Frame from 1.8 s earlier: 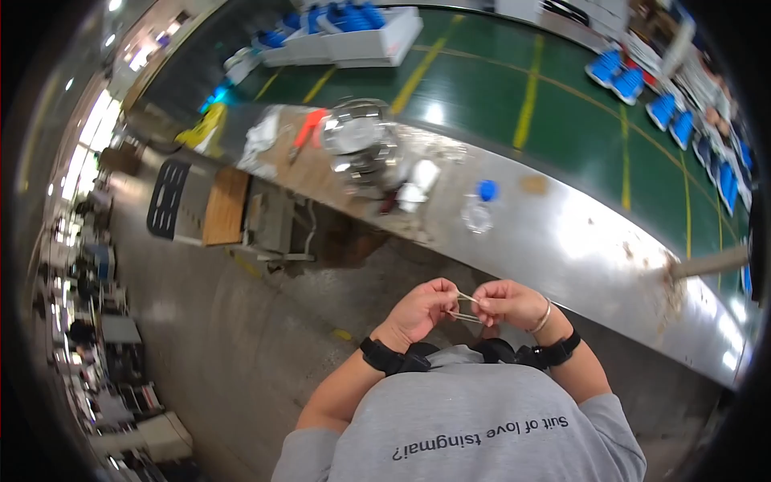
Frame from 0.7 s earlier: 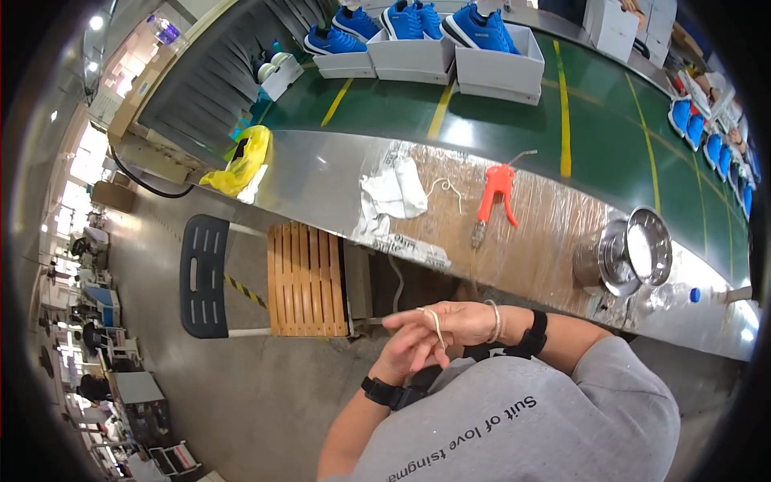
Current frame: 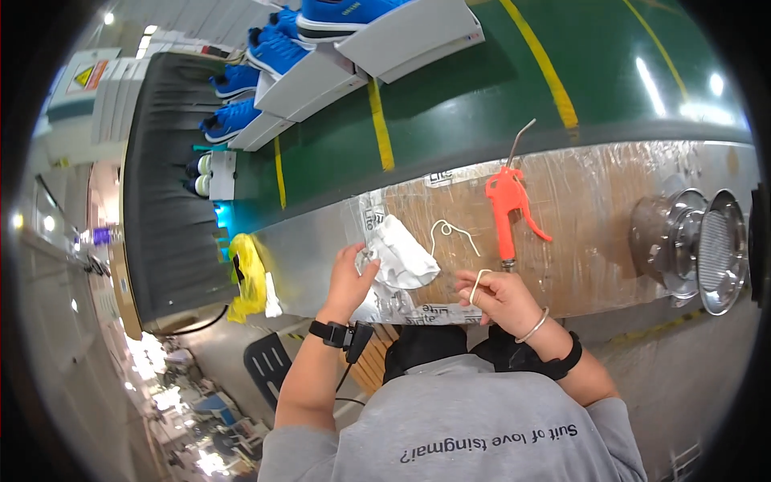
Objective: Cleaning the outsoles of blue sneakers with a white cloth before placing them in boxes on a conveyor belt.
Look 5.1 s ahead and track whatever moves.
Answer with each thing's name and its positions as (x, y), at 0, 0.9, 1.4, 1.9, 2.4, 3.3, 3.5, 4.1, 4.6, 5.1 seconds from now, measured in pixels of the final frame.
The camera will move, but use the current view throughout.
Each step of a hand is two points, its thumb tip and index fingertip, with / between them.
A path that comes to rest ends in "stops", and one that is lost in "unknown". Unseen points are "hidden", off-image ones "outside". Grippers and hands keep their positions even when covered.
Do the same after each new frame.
white cloth: (401, 255) (409, 261) (393, 265) (386, 269) (371, 289) (373, 318) (383, 338) (362, 360) (421, 329) (453, 310)
cream elastic string: (477, 286) (430, 238) (410, 272) (404, 277) (404, 316) (394, 321) (385, 338) (370, 344) (430, 343) (431, 331)
left hand: (375, 263)/(358, 245) (400, 253)/(399, 243) (392, 249)/(402, 244) (379, 277)/(390, 254) (358, 290)/(366, 262) (364, 319)/(370, 318) (377, 332)/(384, 343) (364, 327)/(369, 326) (409, 333)/(421, 331) (413, 346)/(413, 344)
right hand: (465, 291)/(455, 274) (416, 258)/(424, 254) (403, 282)/(401, 262) (389, 292)/(400, 270) (385, 318)/(394, 291) (380, 330)/(387, 309) (376, 341)/(385, 318) (365, 373)/(369, 347) (423, 348)/(442, 323) (459, 326)/(472, 306)

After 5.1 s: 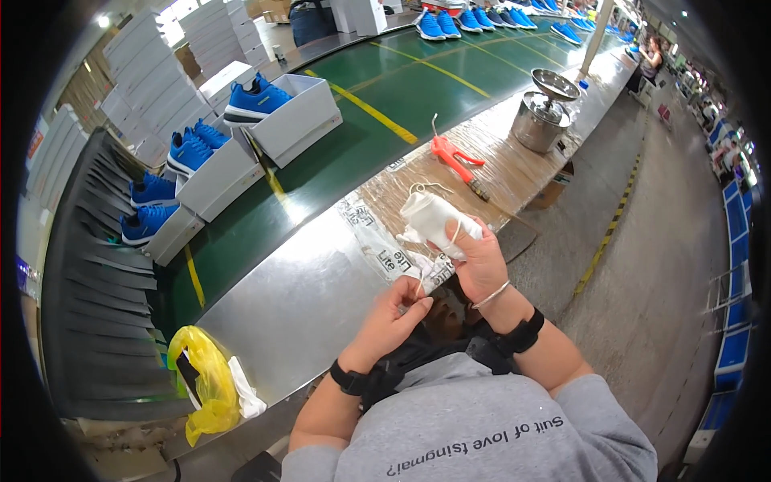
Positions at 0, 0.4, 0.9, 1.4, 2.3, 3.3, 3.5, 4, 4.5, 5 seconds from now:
white cloth: (438, 224) (425, 245) (426, 263) (426, 265) (453, 226) (453, 286) (452, 249) (448, 235) (447, 237) (440, 235)
cream elastic string: (434, 263) (426, 266) (428, 282) (420, 285) (440, 271) (439, 263) (444, 264) (454, 265) (453, 259) hidden
left hand: (428, 302)/(426, 302) (416, 305)/(414, 294) (428, 309)/(422, 300) (425, 296)/(427, 288) (433, 303)/(422, 309) (431, 254)/(429, 268) (438, 244)/(439, 248) (448, 266)/(442, 243) (423, 243)/(424, 224) (438, 243)/(427, 218)
right hand: (453, 222)/(449, 215) (430, 256)/(434, 232) (426, 276)/(426, 255) (436, 279)/(432, 252) (456, 244)/(462, 219) (472, 293)/(463, 262) (469, 256)/(462, 230) (466, 241)/(457, 224) (468, 237)/(454, 230) (455, 242)/(444, 233)

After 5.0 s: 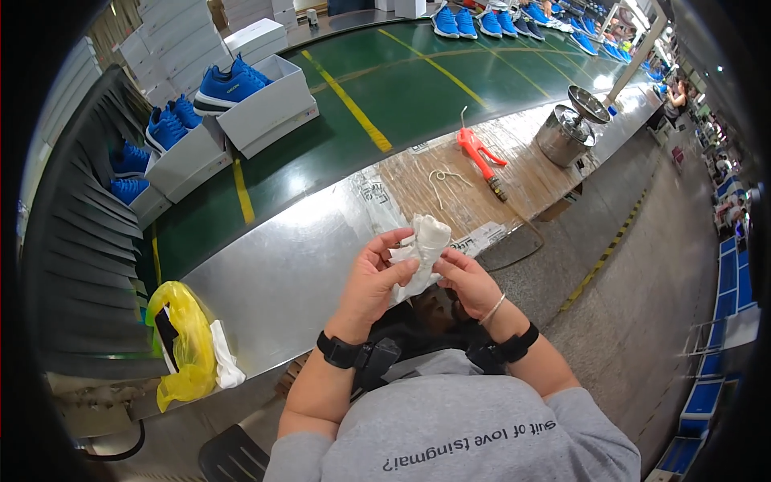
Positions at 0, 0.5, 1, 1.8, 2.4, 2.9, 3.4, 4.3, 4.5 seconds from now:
white cloth: (420, 253) (445, 258) (460, 264) (468, 256) (464, 254) (461, 247) (452, 253) (414, 198) (437, 208)
left hand: (414, 266)/(409, 233) (436, 269)/(433, 235) (436, 281)/(429, 240) (442, 280)/(443, 258) (437, 269)/(431, 250) (450, 263)/(443, 247) (444, 272)/(439, 252) (310, 218)/(302, 203) (198, 166)/(181, 150)
right hand: (437, 263)/(428, 247) (448, 269)/(436, 223) (462, 251)/(458, 237) (452, 258)/(459, 236) (463, 237)/(462, 228) (462, 236)/(454, 225) (464, 226)/(441, 226) (405, 217)/(410, 193) (435, 222)/(439, 194)

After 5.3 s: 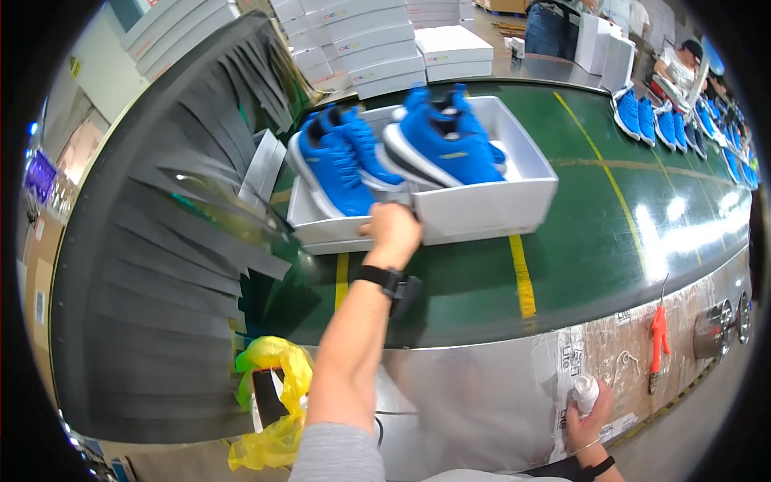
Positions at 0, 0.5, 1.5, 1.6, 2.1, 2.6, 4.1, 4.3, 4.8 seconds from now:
white cloth: (584, 393) (583, 398) (573, 415) (577, 411) (589, 385) (599, 378) (587, 420) (593, 425) (599, 422)
white shoe box: (337, 223) (512, 239) (488, 253) stops
white shoe box: (479, 193) (629, 231) (628, 251) stops
pair of blue sneakers: (341, 160) (511, 177) (492, 181) stops
pair of blue sneakers: (442, 142) (618, 174) (621, 189) stops
left hand: (409, 222)/(403, 217) (587, 298)/(586, 253) (377, 435)/(400, 363) (377, 428)/(401, 355) (386, 408)/(414, 335) (392, 408)/(422, 332) (576, 446)/(584, 416) (583, 449)/(589, 424) (592, 443)/(596, 418)
right hand: (575, 406)/(593, 385) (573, 409)/(593, 386) (565, 429)/(593, 399) (567, 423)/(601, 397) (605, 390)/(614, 376) (589, 388)/(608, 364) (588, 441)/(589, 443) (590, 450)/(593, 450) (599, 450)/(600, 448)

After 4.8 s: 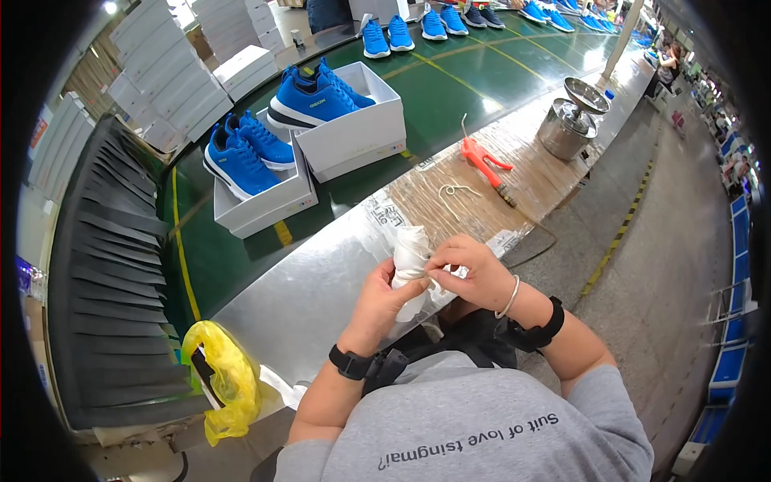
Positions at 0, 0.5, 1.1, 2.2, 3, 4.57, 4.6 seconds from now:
white cloth: (411, 257) (412, 250) (419, 242) (448, 218) (450, 212) (434, 203) (439, 194)
cream elastic string: (417, 272) (418, 260) (421, 261) (443, 237) (446, 210) hidden hidden
white shoe box: (266, 200) (266, 200) (266, 200) (266, 200) (266, 200) (282, 169) (280, 168)
white shoe box: (351, 133) (351, 133) (351, 133) (351, 133) (351, 133) (386, 108) (384, 109)
pair of blue sneakers: (246, 154) (246, 154) (246, 154) (246, 154) (246, 154) (275, 129) (273, 128)
pair of blue sneakers: (317, 98) (317, 98) (317, 98) (317, 98) (317, 98) (351, 77) (348, 78)
left hand: (427, 280)/(422, 261) (430, 272)/(422, 252) (435, 269)/(428, 243) (454, 249)/(440, 210) (439, 254)/(418, 215) (358, 153)/(330, 150) (354, 152)/(326, 150)
right hand: (434, 281)/(434, 279) (431, 266)/(433, 261) (434, 268)/(440, 260) (457, 238)/(442, 212) (455, 197)/(434, 201) (453, 217)/(453, 189) (454, 212)/(456, 184)

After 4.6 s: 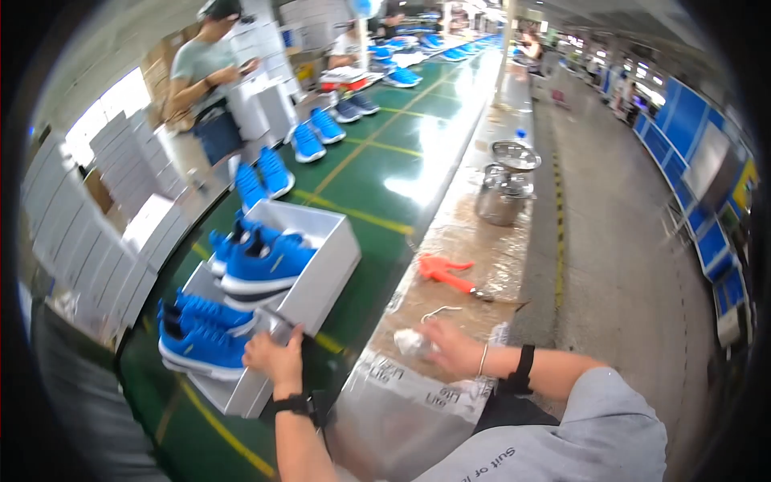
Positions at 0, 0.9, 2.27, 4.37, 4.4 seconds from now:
white cloth: (411, 342) (506, 156) (522, 194) (428, 460) (425, 464)
white shoe box: (235, 380) (231, 396) (223, 402) stops
white shoe box: (311, 268) (303, 282) (283, 308) stops
pair of blue sneakers: (205, 334) (199, 342) (187, 413) (391, 411) (391, 409)
pair of blue sneakers: (259, 259) (254, 274) (228, 297) stops
left hand: (301, 330)/(271, 337) (287, 359)/(260, 355) (164, 441)/(159, 422) (376, 444)/(384, 421) (379, 449)/(386, 426)
right hand: (433, 351)/(424, 326) (510, 159)/(500, 151) (529, 185)/(524, 174) (449, 425)/(424, 445) (450, 450)/(427, 476)

